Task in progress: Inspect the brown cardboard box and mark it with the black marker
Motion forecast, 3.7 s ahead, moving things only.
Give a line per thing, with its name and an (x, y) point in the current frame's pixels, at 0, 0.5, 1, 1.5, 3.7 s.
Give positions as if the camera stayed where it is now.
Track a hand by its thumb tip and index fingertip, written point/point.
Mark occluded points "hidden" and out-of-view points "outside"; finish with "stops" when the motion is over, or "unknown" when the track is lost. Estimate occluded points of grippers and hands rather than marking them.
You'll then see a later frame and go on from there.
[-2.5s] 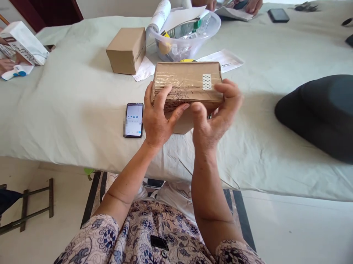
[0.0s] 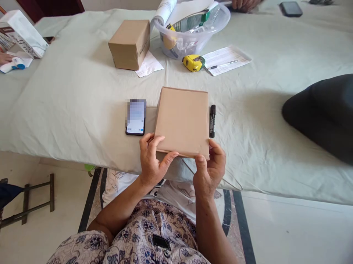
large taped brown cardboard box: (183, 121) (184, 121) (199, 98) (201, 107) (184, 107)
left hand: (178, 152)/(164, 137) (172, 151)/(164, 137) (160, 142)/(154, 125) (163, 145)/(157, 133) (171, 131)/(158, 126)
right hand: (198, 153)/(208, 141) (203, 155)/(209, 142) (196, 147)/(212, 141) (197, 145)/(201, 143) (208, 136)/(203, 134)

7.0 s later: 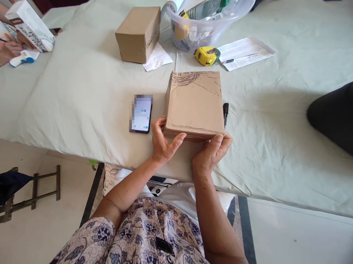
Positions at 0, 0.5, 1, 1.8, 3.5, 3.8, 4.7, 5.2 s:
large taped brown cardboard box: (195, 104) (197, 102) (205, 88) (206, 88) (209, 108) (209, 107) (203, 114) (203, 115)
left hand: (185, 135)/(165, 119) (178, 134)/(166, 122) (177, 132)/(168, 117) (175, 132)/(167, 118) (193, 143)/(187, 151) (190, 140)/(187, 148) (201, 130)/(175, 109) (174, 131)/(174, 113)

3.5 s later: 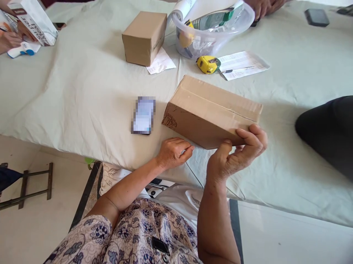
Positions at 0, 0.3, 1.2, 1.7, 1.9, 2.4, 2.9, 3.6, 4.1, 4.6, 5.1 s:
large taped brown cardboard box: (211, 114) (211, 113) (206, 119) (206, 121) (208, 123) (209, 149) (206, 148) (199, 123) (198, 123) (201, 125) (218, 111)
left hand: (193, 146)/(187, 154) (191, 144)/(188, 151) (203, 134)/(180, 113) (178, 134)/(179, 116) (177, 139)/(179, 121) (163, 157)/(157, 144) (169, 153)/(161, 136) (185, 142)/(163, 123) (181, 141)/(162, 124) (170, 144)/(161, 132) (164, 138)/(163, 135)
right hand: (224, 143)/(233, 132) (225, 143)/(233, 133) (211, 130)/(232, 136) (256, 145)/(241, 137) (252, 149)/(240, 142) (251, 175)/(270, 169) (258, 174)/(254, 156) (208, 145)/(231, 139) (213, 148)/(225, 143) (232, 158)/(229, 147) (216, 150)/(227, 150)

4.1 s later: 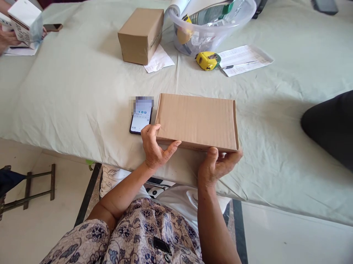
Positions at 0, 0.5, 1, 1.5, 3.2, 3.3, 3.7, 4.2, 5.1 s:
large taped brown cardboard box: (197, 122) (199, 125) (217, 109) (204, 112) (200, 113) stops
black marker: hidden hidden hidden hidden hidden hidden hidden (225, 141) (321, 108)
smartphone with lit screen: (142, 115) (142, 115) (142, 115) (142, 115) hidden (144, 116) (137, 112) (136, 114) (133, 121)
left hand: (179, 142)/(160, 124) (168, 145)/(159, 132) (162, 139)/(161, 135) (164, 138)/(166, 134) unknown
right hand: (213, 148)/(226, 142) (232, 158)/(230, 146) (216, 150)/(227, 149) (209, 147)/(216, 144) (207, 143)/(214, 138) (207, 143)/(214, 139) (207, 145)/(213, 139) (233, 135)/(232, 137) (289, 120)/(317, 112)

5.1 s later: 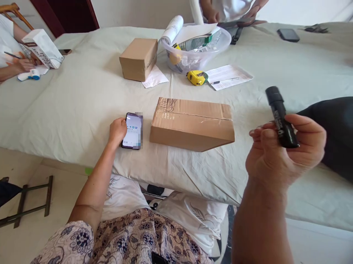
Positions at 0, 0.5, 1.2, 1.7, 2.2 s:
large taped brown cardboard box: (192, 124) (194, 124) (196, 134) (194, 131) (198, 128)
black marker: (281, 117) (231, 119) (216, 152) (240, 134) (228, 157)
left hand: (125, 122)/(129, 124) (168, 119)/(170, 106) (163, 151)/(155, 131) (163, 149)/(156, 128) (159, 144)/(159, 131)
right hand: (262, 127)/(281, 120) (232, 122)/(231, 113) (206, 151)/(209, 145) (227, 147)/(232, 134) (221, 152)/(221, 146)

